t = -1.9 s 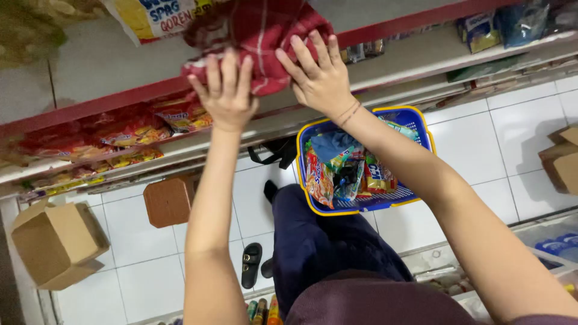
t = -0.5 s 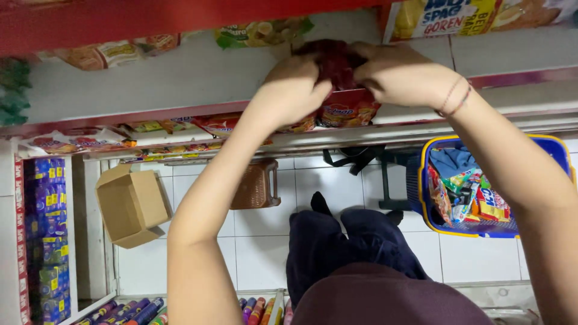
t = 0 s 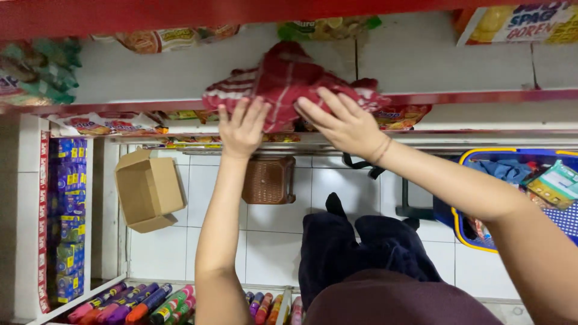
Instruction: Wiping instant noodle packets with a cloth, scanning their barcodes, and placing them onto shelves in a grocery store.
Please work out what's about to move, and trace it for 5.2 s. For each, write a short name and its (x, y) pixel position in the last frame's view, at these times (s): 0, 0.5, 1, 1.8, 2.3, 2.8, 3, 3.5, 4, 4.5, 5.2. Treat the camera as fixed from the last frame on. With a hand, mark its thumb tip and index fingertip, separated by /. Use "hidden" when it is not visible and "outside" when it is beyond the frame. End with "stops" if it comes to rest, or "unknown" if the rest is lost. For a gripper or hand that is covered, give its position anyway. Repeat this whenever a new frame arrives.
red checkered cloth: (287, 86) (355, 72) (306, 78) (127, 66) (92, 60) (167, 104) (246, 130) (467, 153) (546, 146) (482, 101) (488, 118)
red and white Sedaap noodle packet: (480, 230) (480, 230) (480, 230) (480, 230) (480, 230) (480, 230) (480, 230) (480, 230) (480, 230) (471, 196) (477, 204)
left hand: (259, 112)/(265, 98) (338, 111)/(335, 99) (327, 108)/(321, 76) (136, 91)/(134, 77) (95, 79)/(91, 67) (203, 121)/(179, 112) (258, 118)/(245, 100) (424, 161)/(441, 148) (505, 165)/(522, 158) (473, 106)/(482, 97) (469, 209)/(455, 188)
right hand: (320, 122)/(300, 103) (364, 112)/(364, 96) (334, 120)/(324, 86) (144, 110)/(150, 98) (105, 108)/(100, 78) (185, 124)/(174, 116) (273, 138)/(263, 134) (459, 160)/(479, 136) (519, 166)/(532, 148) (449, 208)/(463, 188) (464, 233)/(485, 213)

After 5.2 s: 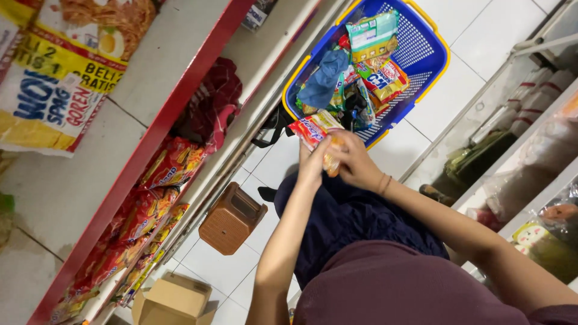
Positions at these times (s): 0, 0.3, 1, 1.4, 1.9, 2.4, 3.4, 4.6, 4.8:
blue cloth: (323, 79) (323, 79) (336, 82) (383, 142) (302, 196) (257, 239) (250, 291) (486, 218) (461, 190)
red and white Sedaap noodle packet: (319, 137) (362, 136) (399, 148) (396, 115) (372, 146) (358, 181) (322, 170) (434, 128) (451, 142)
left hand: (327, 139)/(310, 126) (353, 135)/(354, 119) (335, 80)/(331, 73) (379, 148)/(361, 115) (304, 195)/(299, 181) (343, 250)/(329, 224) (231, 300)/(203, 235) (478, 205)/(471, 171) (432, 180)/(426, 157)
right hand: (342, 163)/(327, 141) (373, 130)/(374, 119) (419, 142)/(411, 126) (398, 125)/(386, 106) (397, 136)/(385, 109) (307, 167)/(328, 167) (331, 148)/(281, 143) (438, 155)/(422, 126) (463, 149)/(425, 126)

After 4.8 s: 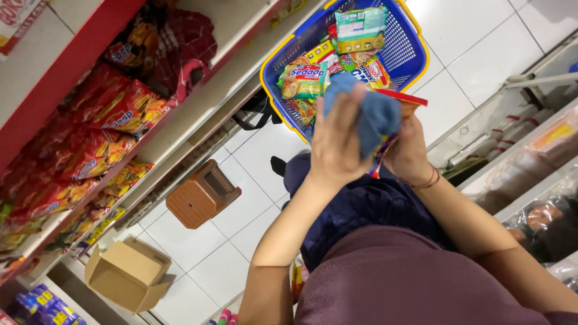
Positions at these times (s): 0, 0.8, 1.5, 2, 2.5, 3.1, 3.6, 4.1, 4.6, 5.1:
red checkered cloth: (185, 50) (185, 50) (185, 50) (373, 99) (339, 98) (293, 131) (298, 123) (292, 93) (331, 113) (324, 72)
blue cloth: (368, 116) (388, 154) (279, 78) stops
red and white Sedaap noodle packet: (399, 113) (408, 92) (434, 132) (395, 134) (366, 159) (356, 102) (351, 119) (348, 104) (383, 84) (427, 82)
left hand: (371, 141)/(366, 112) (398, 173)/(415, 156) (233, 53)/(199, 38) (345, 135)/(341, 103) (364, 131)/(336, 95) (335, 165)/(277, 119) (318, 150)/(319, 135) (325, 104)/(273, 80) (345, 140)/(335, 106) (334, 87)/(322, 57)
right hand: (407, 119)/(381, 97) (476, 88)/(438, 61) (495, 102)/(443, 84) (436, 101)/(383, 78) (379, 109)/(336, 103) (368, 110)/(356, 76) (361, 96)/(351, 61) (350, 125)/(329, 88) (403, 81)/(377, 63) (436, 85)/(402, 78)

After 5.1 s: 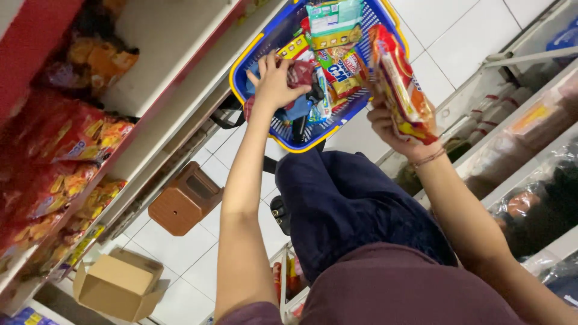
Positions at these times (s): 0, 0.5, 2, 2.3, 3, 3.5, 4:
red checkered cloth: (294, 79) (277, 80) stops
red and white Sedaap noodle packet: (400, 86) (349, 72) (409, 45) (396, 48) (388, 51) (427, 52) (393, 62)
black barcode scanner: (303, 122) (303, 122) (333, 138) (378, 182) (382, 203) (335, 142) (301, 109)
left hand: (307, 93)/(289, 62) (314, 59)/(305, 42) (322, 179)/(333, 132) (348, 233)/(373, 189) (346, 261)/(375, 214) (331, 179)/(325, 136) (310, 125)/(305, 118)
right hand: (410, 90)/(373, 83) (424, 68)/(369, 68) (461, 52)/(428, 42) (454, 55)/(417, 45) (448, 59)/(411, 48) (479, 58)/(447, 42) (437, 61)/(411, 53)

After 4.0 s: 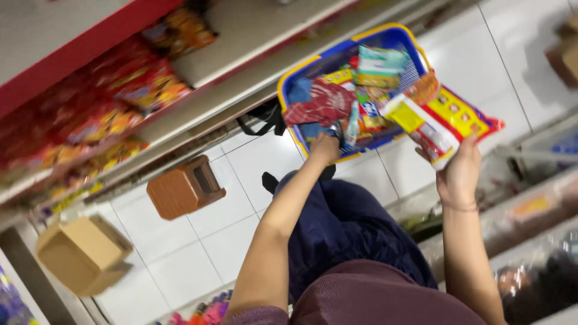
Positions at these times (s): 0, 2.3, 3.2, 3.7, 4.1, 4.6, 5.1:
red checkered cloth: (321, 104) (321, 104) (321, 104) (339, 93) (341, 92) (348, 82) (337, 108)
red and white Sedaap noodle packet: (338, 78) (338, 78) (338, 78) (338, 78) (362, 73) (394, 49) (384, 63)
black barcode scanner: (334, 134) (362, 124) stops
left hand: (337, 151)/(333, 144) outside (342, 140)/(347, 131) (341, 121)/(338, 120) (346, 121)/(339, 118) (359, 114)/(353, 105) (360, 91)/(354, 81)

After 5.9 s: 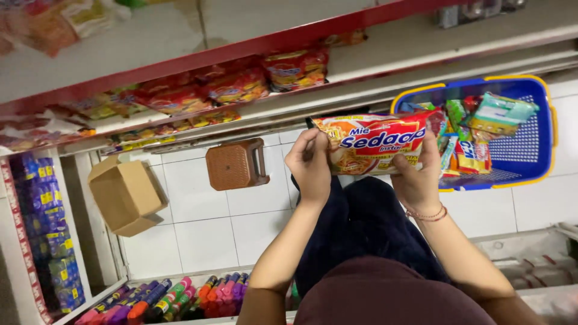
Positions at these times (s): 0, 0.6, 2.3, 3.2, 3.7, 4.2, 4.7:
red and white Sedaap noodle packet: (377, 143) (248, 151) (37, 56) (12, 43) hidden hidden hidden
left hand: (322, 134)/(325, 130) (215, 149)/(213, 134) outside outside (220, 121)/(214, 101) (385, 154)/(403, 141) (399, 141)/(400, 141)
right hand: (392, 156)/(408, 127) (283, 156)/(288, 126) unknown

